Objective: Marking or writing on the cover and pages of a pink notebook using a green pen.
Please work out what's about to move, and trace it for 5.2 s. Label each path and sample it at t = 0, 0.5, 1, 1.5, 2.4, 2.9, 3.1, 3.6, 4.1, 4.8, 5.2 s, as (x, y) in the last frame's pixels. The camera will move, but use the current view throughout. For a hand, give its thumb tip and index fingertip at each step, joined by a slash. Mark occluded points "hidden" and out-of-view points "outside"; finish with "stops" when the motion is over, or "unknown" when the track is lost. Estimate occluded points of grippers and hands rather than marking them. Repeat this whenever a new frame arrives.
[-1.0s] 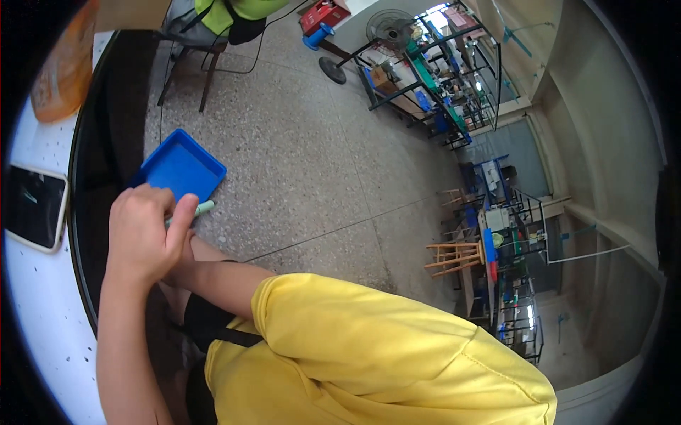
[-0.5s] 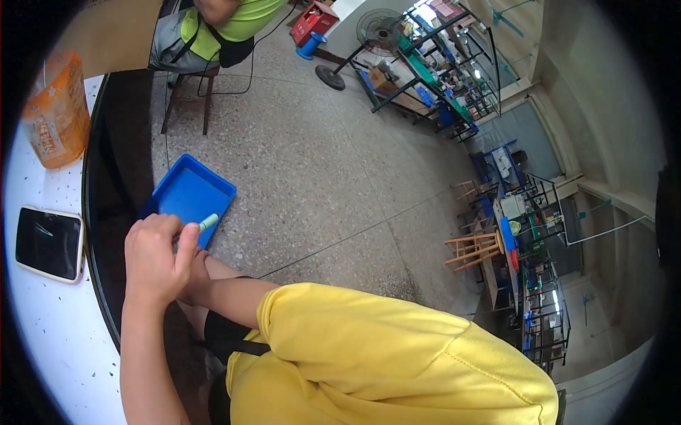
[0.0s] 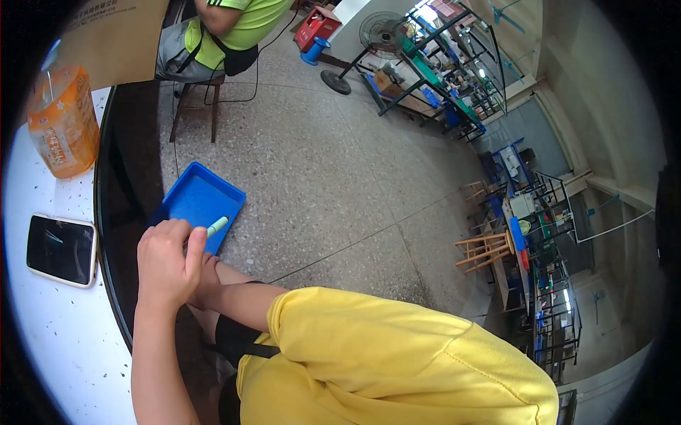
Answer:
light green pen: (211, 229) (214, 234) (211, 231) (210, 232) (210, 243) (204, 239) (202, 207) hidden hidden hidden hidden
left hand: (194, 223)/(192, 245) (206, 238)/(195, 247) (202, 232)/(192, 242) (200, 230)/(192, 242) (199, 231)/(193, 239) (193, 231)/(186, 240) (208, 204)/(190, 211) (46, 321)/(37, 321) (66, 358)/(57, 360) (270, 398)/(267, 394) (284, 408)/(272, 401)
right hand: (181, 275)/(189, 250) (170, 269)/(179, 246) (176, 271)/(186, 250) (175, 270)/(186, 248) (181, 275)/(194, 254) (173, 269)/(183, 247) (176, 264)/(183, 243) (182, 272)/(186, 243) (186, 273)/(186, 246) (266, 368)/(263, 380) (281, 378)/(273, 385)

